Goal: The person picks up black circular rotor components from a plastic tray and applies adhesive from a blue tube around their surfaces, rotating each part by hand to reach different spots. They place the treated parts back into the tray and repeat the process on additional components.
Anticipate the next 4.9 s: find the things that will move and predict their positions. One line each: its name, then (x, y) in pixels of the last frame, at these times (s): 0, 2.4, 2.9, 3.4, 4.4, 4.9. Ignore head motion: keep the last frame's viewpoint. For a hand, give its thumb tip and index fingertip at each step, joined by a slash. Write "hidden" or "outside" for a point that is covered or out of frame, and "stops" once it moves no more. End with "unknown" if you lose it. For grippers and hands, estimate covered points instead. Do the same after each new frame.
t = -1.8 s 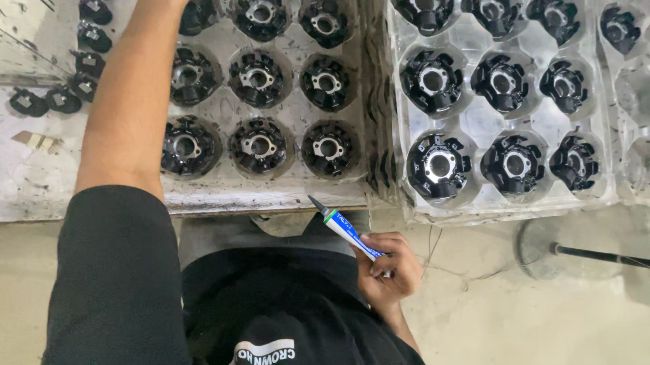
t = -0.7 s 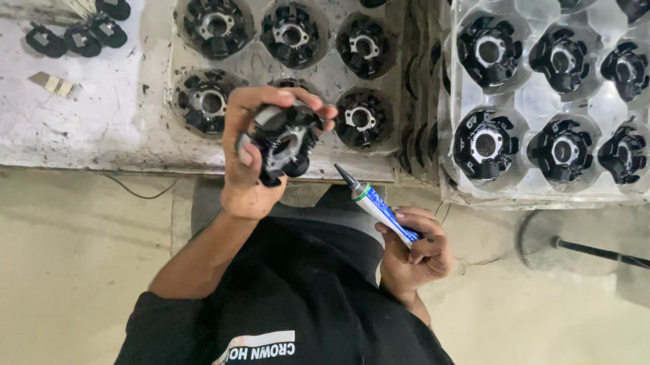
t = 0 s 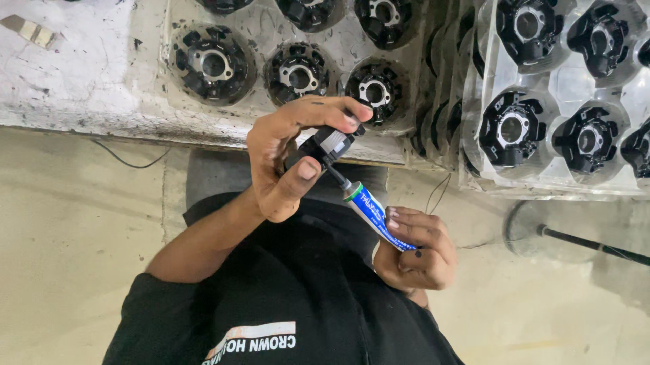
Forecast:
blue and white adhesive tube: (373, 213) (373, 188) (377, 182) (364, 205) (387, 216) (398, 199)
right hand: (391, 215)/(408, 256) (376, 197)/(407, 226) (379, 191)/(407, 220) (369, 214)/(400, 239) (394, 228)/(419, 256) (404, 213)/(426, 231)

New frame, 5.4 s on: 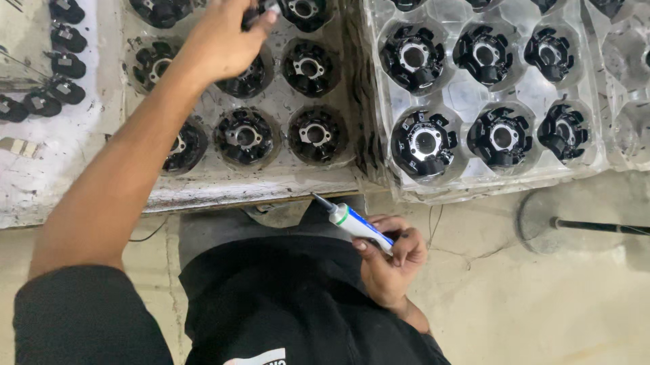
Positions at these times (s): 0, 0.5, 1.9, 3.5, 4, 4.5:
blue and white adhesive tube: (359, 227) (330, 221) (330, 226) (337, 230) (338, 222) (358, 239)
black circular rotor: (236, 88) (234, 140) (254, 170) hidden hidden hidden
right hand: (359, 242)/(394, 253) (342, 228)/(374, 252) (348, 226)/(369, 261) (347, 234)/(375, 263) (348, 229)/(379, 255) (364, 251)/(397, 247)

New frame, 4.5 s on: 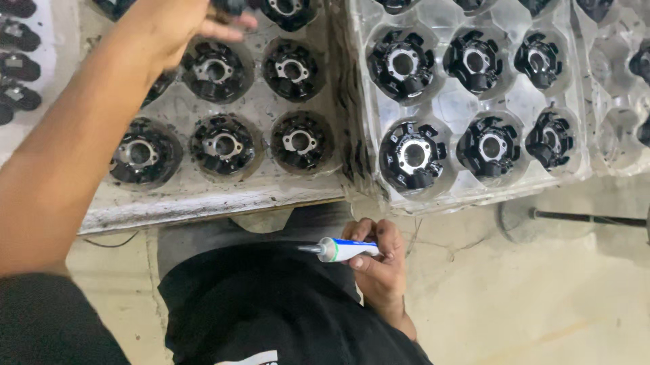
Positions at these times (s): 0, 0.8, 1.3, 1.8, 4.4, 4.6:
blue and white adhesive tube: (345, 249) (311, 248) (317, 253) (319, 256) (319, 236) (320, 236)
black circular rotor: (230, 6) (231, 189) (236, 202) (245, 201) hidden hidden
left hand: outside (217, 203)/(235, 151) (221, 211)/(250, 175) (228, 200)/(253, 177) unknown
right hand: (351, 262)/(384, 257) (321, 251)/(357, 281) (331, 251)/(359, 289) (334, 252)/(356, 292) (327, 243)/(352, 265) (330, 241)/(355, 263)

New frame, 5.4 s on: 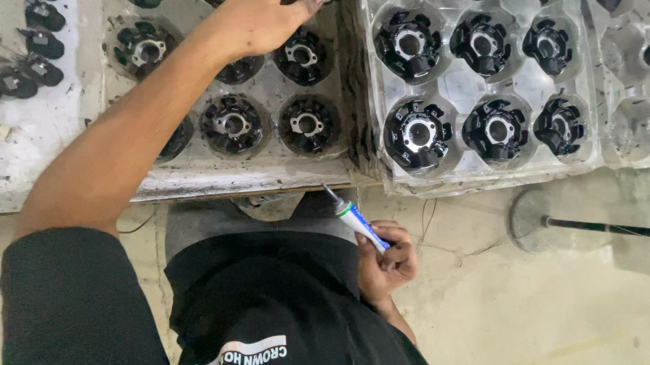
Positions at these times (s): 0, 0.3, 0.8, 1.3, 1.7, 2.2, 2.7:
blue and white adhesive tube: (359, 224) (357, 220) (323, 226) (320, 237) (311, 236) (311, 239) (322, 232)
black circular rotor: (261, 62) (239, 102) (224, 166) (234, 183) (237, 189) (234, 190) (232, 186)
right hand: (360, 235)/(383, 258) (355, 238)/(389, 246) (331, 234)/(365, 263) (327, 239)/(356, 272) (326, 236)/(351, 265) (329, 244)/(350, 266) (331, 232)/(355, 263)

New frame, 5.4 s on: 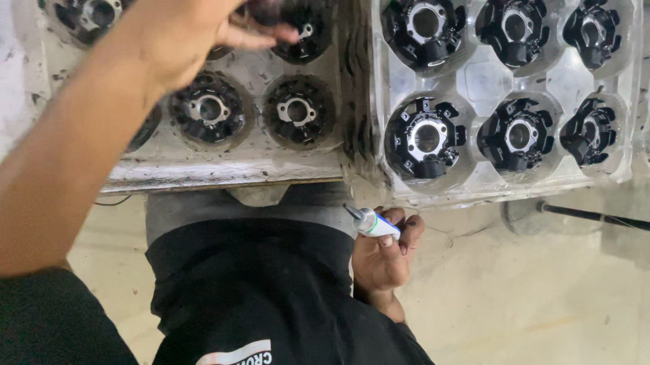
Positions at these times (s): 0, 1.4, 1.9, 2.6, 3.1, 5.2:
blue and white adhesive tube: (378, 225) (323, 240) (324, 241) (322, 239) (323, 243) (249, 227)
black circular rotor: (259, 10) (238, 190) (236, 179) (247, 183) (250, 183) hidden
left hand: (255, 19)/outside (245, 207)/(259, 165) (225, 190)/(250, 154) (204, 166)/(249, 146) (211, 166)/(254, 150) unknown
right hand: (382, 239)/(403, 244) (337, 237)/(359, 279) (339, 240)/(359, 280) (339, 237)/(355, 278) (339, 243)/(356, 283) (253, 232)/(286, 249)

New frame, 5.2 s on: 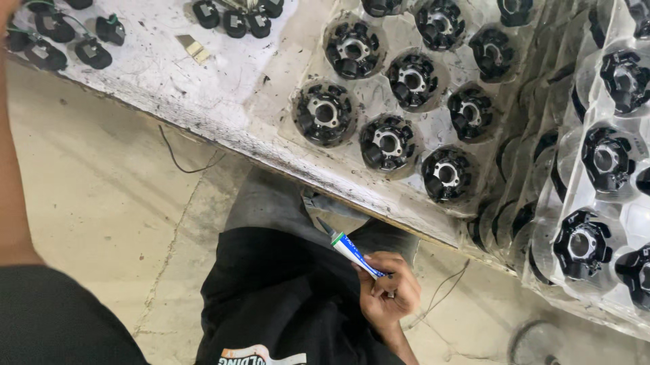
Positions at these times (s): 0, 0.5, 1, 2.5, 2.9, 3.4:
blue and white adhesive tube: (354, 254) (340, 259) (353, 270) (331, 242) (328, 248) (314, 232)
dark cloth glove with white cuff: hidden hidden (204, 66) (301, 216) (298, 236) (273, 224)
right hand: (357, 260)/(381, 289) (344, 263)/(368, 293) (358, 274)/(384, 307) (349, 249)/(362, 272) (328, 248)/(352, 253) (342, 250)/(354, 237)

